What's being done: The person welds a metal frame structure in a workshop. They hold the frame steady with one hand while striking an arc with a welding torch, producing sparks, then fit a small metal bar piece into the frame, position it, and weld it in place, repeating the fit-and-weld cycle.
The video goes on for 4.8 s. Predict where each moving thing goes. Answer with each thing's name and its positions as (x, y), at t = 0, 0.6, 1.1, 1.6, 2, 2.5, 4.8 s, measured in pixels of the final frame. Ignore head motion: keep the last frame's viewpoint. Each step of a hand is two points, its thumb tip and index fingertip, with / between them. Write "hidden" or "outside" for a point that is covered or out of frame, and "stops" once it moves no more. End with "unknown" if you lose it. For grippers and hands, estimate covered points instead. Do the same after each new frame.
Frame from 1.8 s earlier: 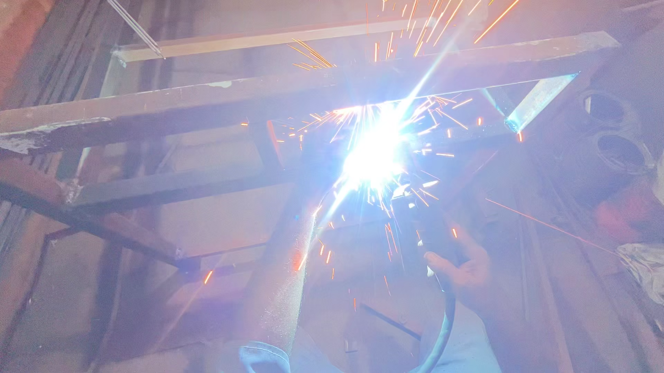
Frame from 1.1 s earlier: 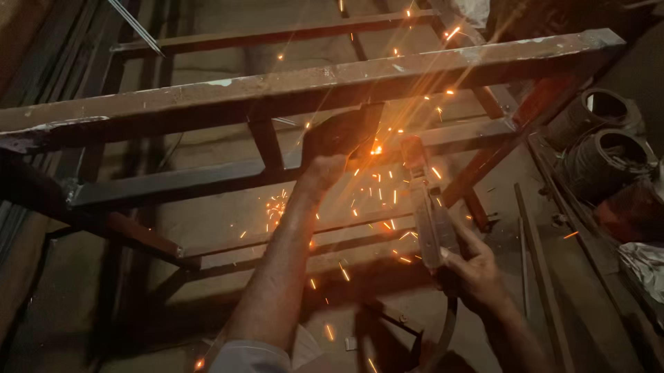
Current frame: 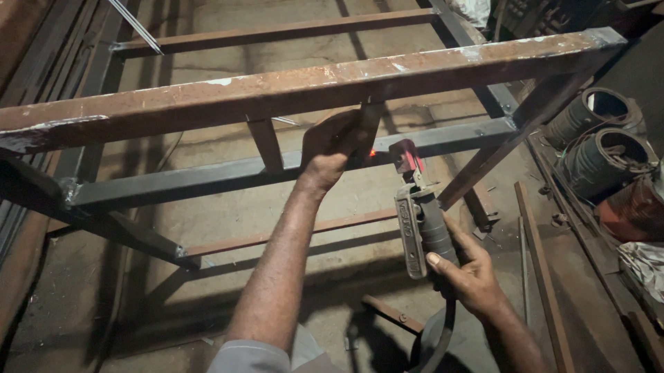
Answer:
welding electrode holder with red tip: (424, 216) hidden hidden (429, 218) (427, 218) (442, 240) (440, 295)
left hand: (364, 136)/(361, 114) (360, 136)/(359, 117) (364, 131)/(364, 114) (364, 129)/(366, 116) (364, 136)/(363, 117) (356, 137)/(353, 116) (307, 99)/(281, 96)
right hand: (434, 259)/(441, 216) (432, 257)/(430, 237) (433, 256)/(437, 226) (434, 260)/(439, 219) (434, 262)/(440, 222) (441, 274)/(451, 233) (386, 302)/(413, 280)

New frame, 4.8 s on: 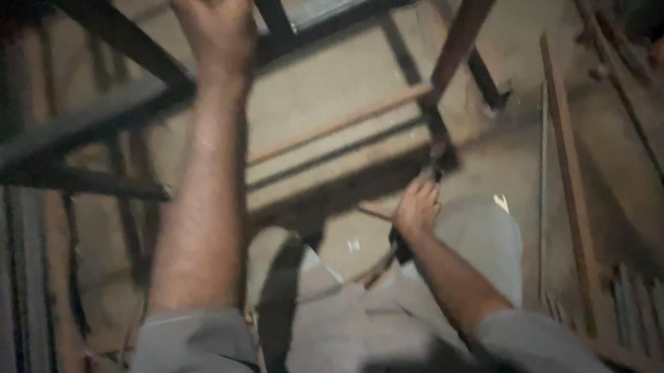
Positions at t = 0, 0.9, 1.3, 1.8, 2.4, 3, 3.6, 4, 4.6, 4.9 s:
welding electrode holder with red tip: (424, 190) (407, 231) stops
short rusty metal bar: (380, 214) (362, 193) (380, 114) (342, 56) (360, 64) (343, 71) (350, 92) (353, 104) (297, 135) (305, 117)
dark flat angled metal plate: hidden outside outside (259, 3) outside outside outside outside outside outside
left hand: outside outside (294, 1)/outside (297, 10)/outside outside outside (288, 15)/outside (293, 6)/outside (290, 18)/(300, 9) (284, 19)/(298, 11)
right hand: (397, 202)/(423, 177) (352, 177)/(366, 151) (385, 90)/(382, 66) (361, 30)/(347, 21) (371, 60)/(380, 20) (349, 43)/(348, 35) (363, 98)/(366, 61) (363, 113)/(368, 80) (307, 137)/(305, 110) (305, 114)/(313, 88)

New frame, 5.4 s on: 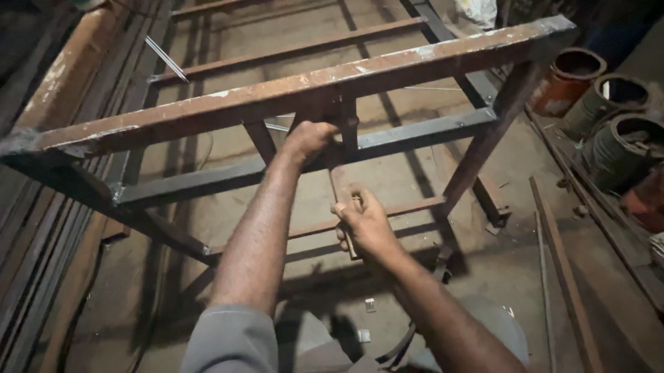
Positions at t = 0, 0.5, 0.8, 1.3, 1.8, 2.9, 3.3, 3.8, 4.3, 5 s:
welding electrode holder with red tip: (441, 269) (441, 269) (441, 269) (441, 269) (441, 269) (434, 287) (447, 283) (447, 285) (468, 249) (399, 200)
short rusty metal bar: (344, 207) (359, 265) (380, 305) (388, 308) (381, 306) (393, 317) stops
left hand: (333, 137)/(343, 133) (347, 123)/(345, 114) (349, 114)/(348, 101) (352, 107)/(351, 95) (352, 104)/(351, 92) (350, 117)/(349, 124) (349, 104)/(347, 100) (339, 96)/(330, 136) (334, 88)/(345, 114) (351, 99)/(348, 96)
right hand: (338, 206)/(345, 187) (361, 273)/(362, 257) (372, 306)/(373, 308) (380, 290)/(385, 293) (372, 334)/(387, 291) (431, 270)/(427, 275) (452, 281)/(445, 281) (446, 276)/(440, 277) (508, 277)/(479, 255) (385, 246)/(426, 186)

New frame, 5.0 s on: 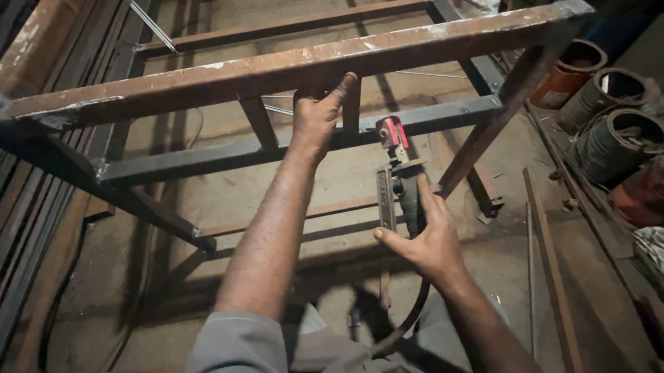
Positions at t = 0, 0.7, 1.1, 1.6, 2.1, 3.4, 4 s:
welding electrode holder with red tip: (404, 186) (398, 186) (395, 185) (399, 189) (404, 194) (447, 283) (446, 282)
left hand: (352, 80)/(348, 76) (359, 86)/(353, 77) (358, 85)/(354, 74) (355, 87)/(351, 79) (359, 80)/(357, 76) (358, 95)/(356, 82) (350, 106)/(347, 89)
right hand: (379, 233)/(424, 173) (375, 234)/(420, 176) (375, 234)/(419, 174) (373, 233)/(399, 179) (379, 239)/(419, 177) (454, 275)/(443, 279) (452, 272)/(438, 281)

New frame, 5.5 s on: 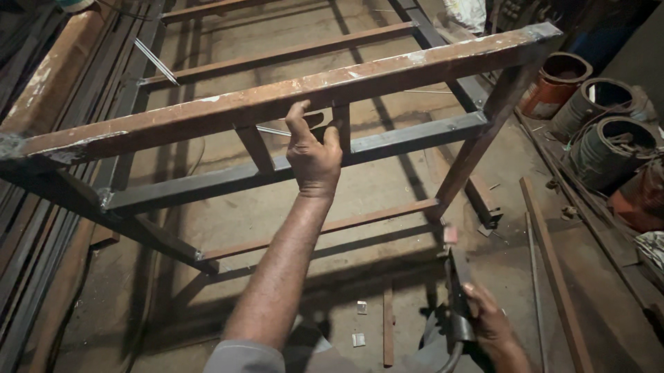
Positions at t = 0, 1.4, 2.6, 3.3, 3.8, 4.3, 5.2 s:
welding electrode holder with red tip: (458, 288) (367, 191) (372, 196) (367, 193) (365, 191) (360, 191) (368, 194)
left hand: (331, 127)/(304, 105) (335, 125)/(295, 81) (339, 119)/(298, 82) (338, 122)/(297, 82) (339, 118)/(298, 83) stops
right hand: (467, 284)/(454, 284) (404, 200)/(361, 180) (405, 201)/(370, 184) (396, 207)/(361, 186) (396, 203)/(360, 181) (398, 198)/(358, 185) (397, 207)/(367, 180)

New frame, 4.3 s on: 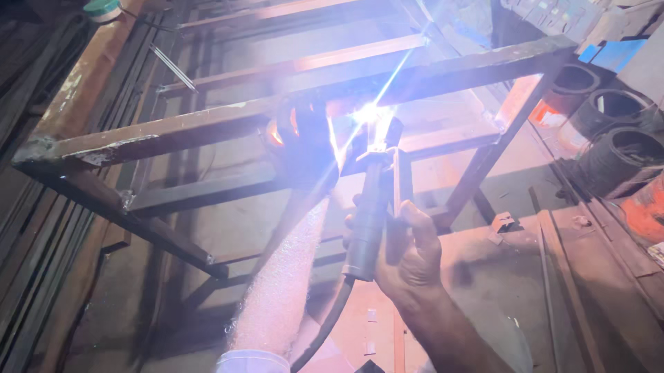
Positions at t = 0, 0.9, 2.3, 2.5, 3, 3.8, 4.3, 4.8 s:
welding electrode holder with red tip: (375, 197) (383, 199) hidden (373, 201) (391, 199) (412, 213) (405, 205) (438, 243)
left hand: (352, 123)/(317, 94) (354, 124)/(317, 90) (360, 130)/(321, 100) (355, 131)/(319, 101) (360, 121)/(320, 94) (345, 127)/(320, 88) (350, 126)/(320, 89) (340, 146)/(331, 122)
right hand: (413, 204)/(372, 191) (413, 213)/(382, 186) (406, 210)/(372, 192) (407, 210)/(372, 194) (423, 214)/(389, 187) (394, 258)/(428, 203) (387, 247)/(424, 194) (436, 265)/(447, 230)

